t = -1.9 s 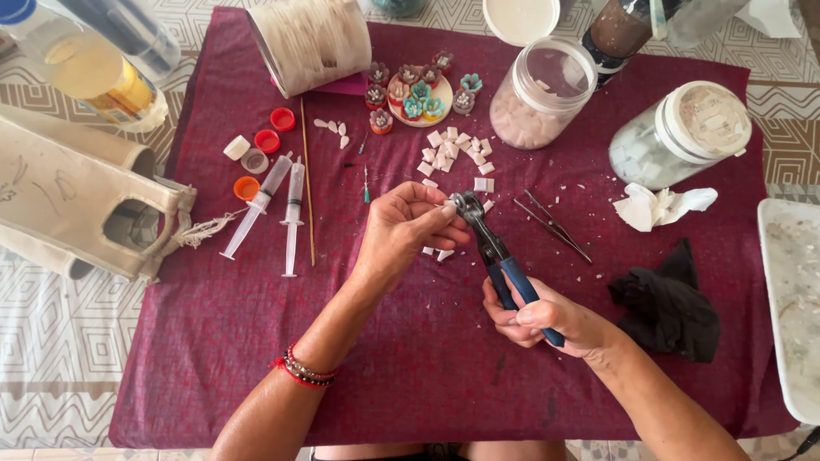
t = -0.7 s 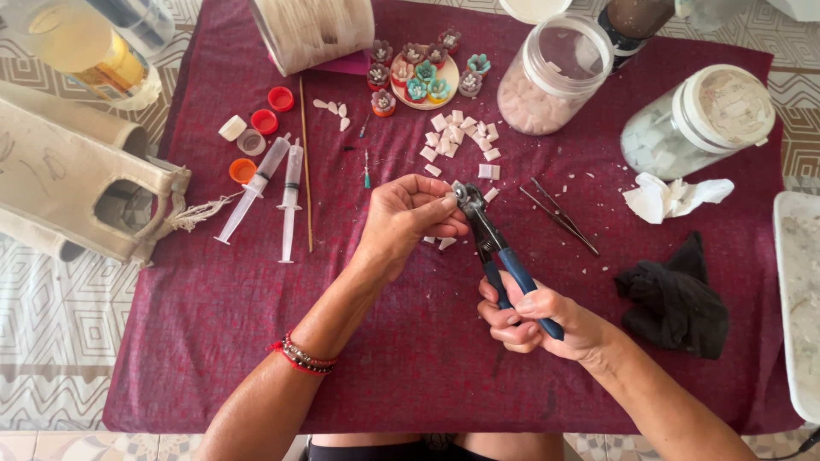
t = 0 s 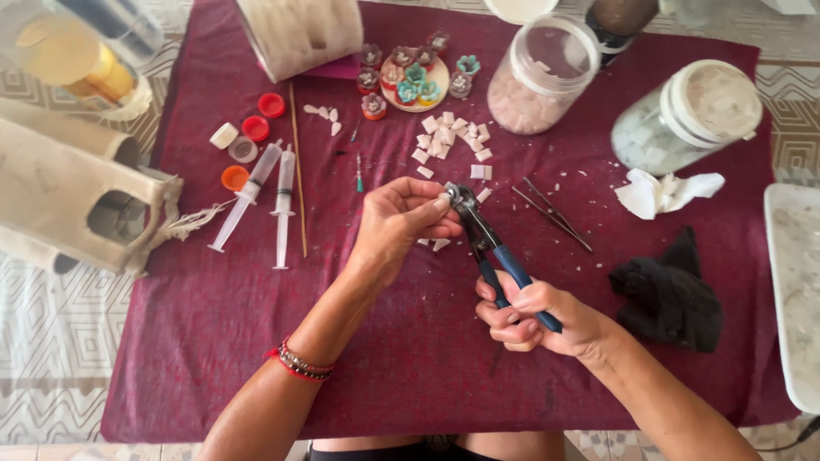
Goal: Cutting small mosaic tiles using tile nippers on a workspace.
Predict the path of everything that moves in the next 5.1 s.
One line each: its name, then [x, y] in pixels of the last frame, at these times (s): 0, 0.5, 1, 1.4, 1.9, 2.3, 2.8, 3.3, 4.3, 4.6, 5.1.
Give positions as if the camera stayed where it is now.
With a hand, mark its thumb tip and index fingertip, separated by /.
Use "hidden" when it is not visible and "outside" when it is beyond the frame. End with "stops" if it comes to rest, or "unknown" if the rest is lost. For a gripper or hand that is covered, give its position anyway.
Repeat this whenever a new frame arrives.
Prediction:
right hand: [514, 305]/[489, 295] [527, 308]/[482, 297] [528, 308]/[485, 298] [520, 309]/[489, 297] [527, 301]/[494, 292] [534, 305]/[487, 296] [529, 310]/[484, 301] [528, 308]/[485, 301] [519, 309]/[490, 300] [517, 312]/[491, 301] [517, 316]/[490, 299]

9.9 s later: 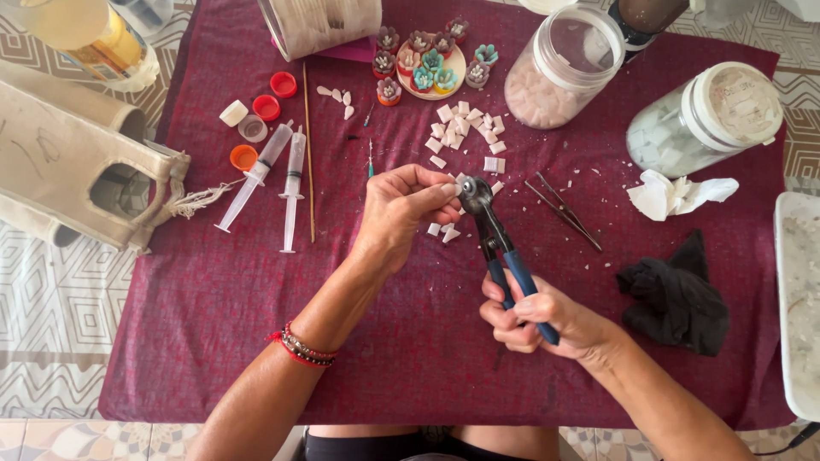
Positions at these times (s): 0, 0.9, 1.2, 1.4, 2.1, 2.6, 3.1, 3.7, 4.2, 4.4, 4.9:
blue-handled tile nippers: [500, 251] [507, 248] [507, 249] [507, 250] [519, 237] [519, 236] [515, 236] [506, 243] [500, 249] stops
small pale pink mosaic tile: [459, 188] [461, 187] [460, 185] [460, 187] [461, 182] [447, 179] [447, 175] [453, 184] [455, 189] stops
left hand: [453, 190]/[452, 185] [454, 192]/[455, 185] [453, 191]/[454, 184] [454, 192]/[455, 185] [454, 180]/[462, 172] [453, 185]/[448, 175] [454, 183]/[458, 160] [454, 194]/[455, 183] stops
right hand: [518, 311]/[495, 296] [556, 316]/[497, 301] [555, 315]/[499, 301] [552, 315]/[501, 300] [568, 295]/[509, 287] [561, 299]/[505, 285] [554, 299]/[498, 286] [539, 304]/[494, 290] [530, 308]/[493, 296] [527, 309]/[494, 296] [523, 305]/[497, 294]

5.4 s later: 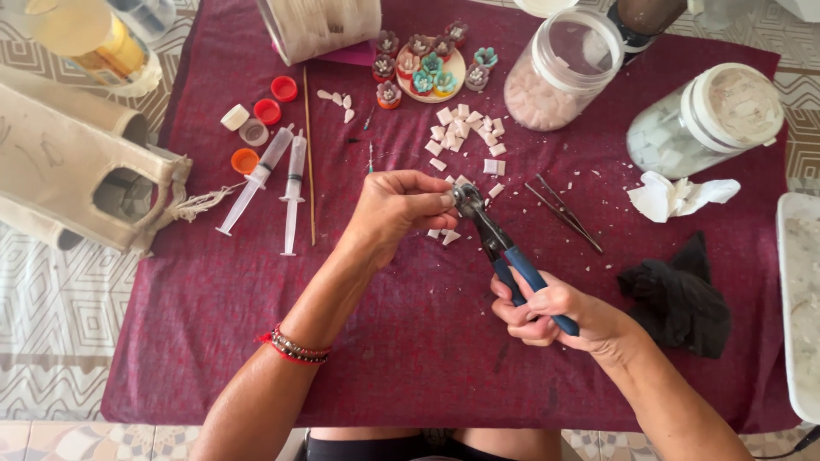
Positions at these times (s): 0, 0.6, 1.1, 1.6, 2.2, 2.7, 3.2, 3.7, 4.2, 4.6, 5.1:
blue-handled tile nippers: [504, 251] [500, 252] [499, 254] [500, 255] [519, 235] [507, 245] [500, 254] stops
right hand: [529, 305]/[503, 297] [527, 305]/[499, 297] [521, 309]/[498, 299] [514, 320]/[499, 299] [537, 306]/[510, 280] [525, 315]/[497, 291] [527, 326]/[489, 301] [523, 324]/[490, 303] [520, 319]/[491, 302] [521, 321]/[496, 301] [519, 321]/[500, 301]

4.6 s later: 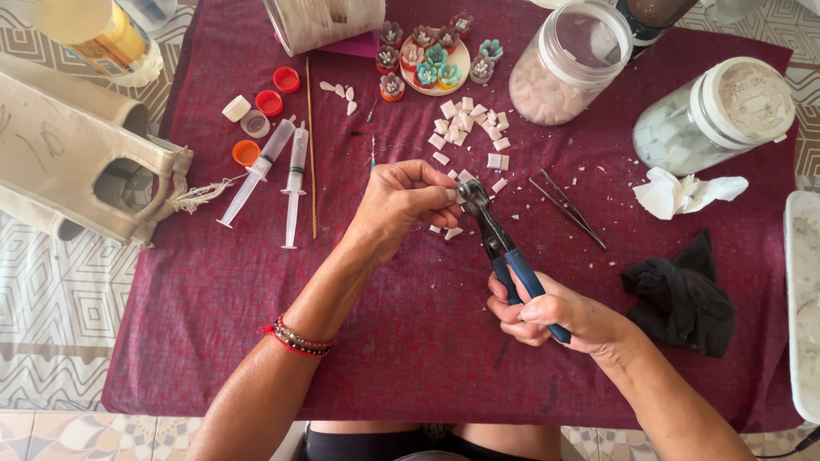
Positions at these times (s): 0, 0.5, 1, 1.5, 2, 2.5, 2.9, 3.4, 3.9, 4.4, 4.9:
blue-handled tile nippers: [504, 252] [506, 250] [505, 250] [507, 251] [507, 249] [505, 249] [504, 250] [505, 251] [513, 239] [516, 231] [519, 228]
small pale pink mosaic tile: [459, 196] [460, 194] [460, 194] [460, 196] [458, 195] [455, 192] [455, 193] [456, 195] [460, 186] [450, 171] [452, 174]
left hand: [456, 197]/[456, 189] [457, 195]/[457, 187] [455, 194]/[455, 187] [456, 196]/[456, 187] [455, 194]/[455, 186] [451, 192]/[451, 184] [452, 192]/[452, 186] [452, 194]/[452, 186] [453, 186]/[453, 178] [440, 166]/[454, 158] [453, 183]/[451, 160]
right hand: [523, 317]/[498, 297] [521, 317]/[502, 296] [532, 314]/[500, 298] [523, 311]/[504, 297] [536, 315]/[495, 298] [538, 314]/[494, 300] [534, 312]/[501, 298] [530, 314]/[502, 299] [537, 302]/[507, 286] [542, 293]/[509, 278] [546, 291]/[509, 275]

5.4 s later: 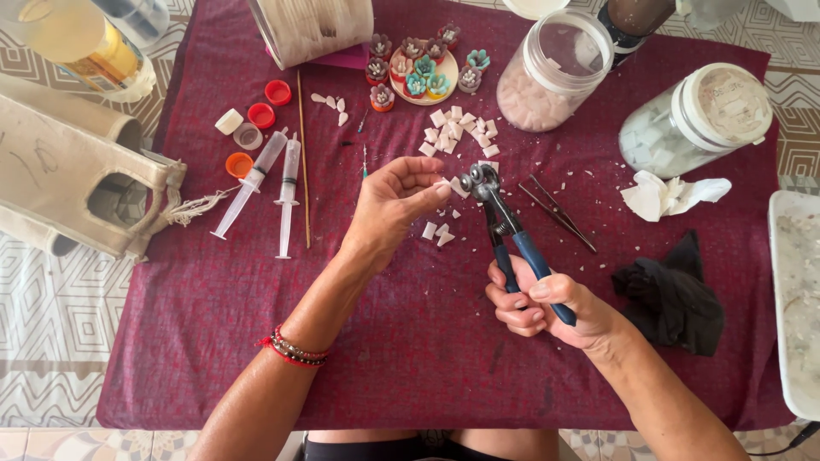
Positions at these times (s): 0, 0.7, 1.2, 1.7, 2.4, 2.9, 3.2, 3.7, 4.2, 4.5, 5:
blue-handled tile nippers: [507, 234] [506, 239] [498, 248] stops
small pale pink mosaic tile: [442, 183] [450, 184] [448, 193] stops
left hand: [448, 190]/[441, 168] [452, 195]/[452, 167] [447, 197]/[446, 187] [446, 201]/[445, 190] stops
right hand: [535, 297]/[500, 282] [534, 303]/[495, 286] [530, 311]/[490, 294] [529, 313]/[491, 297] [512, 312]/[491, 298] [535, 312]/[494, 299] [532, 312]/[493, 301] stops

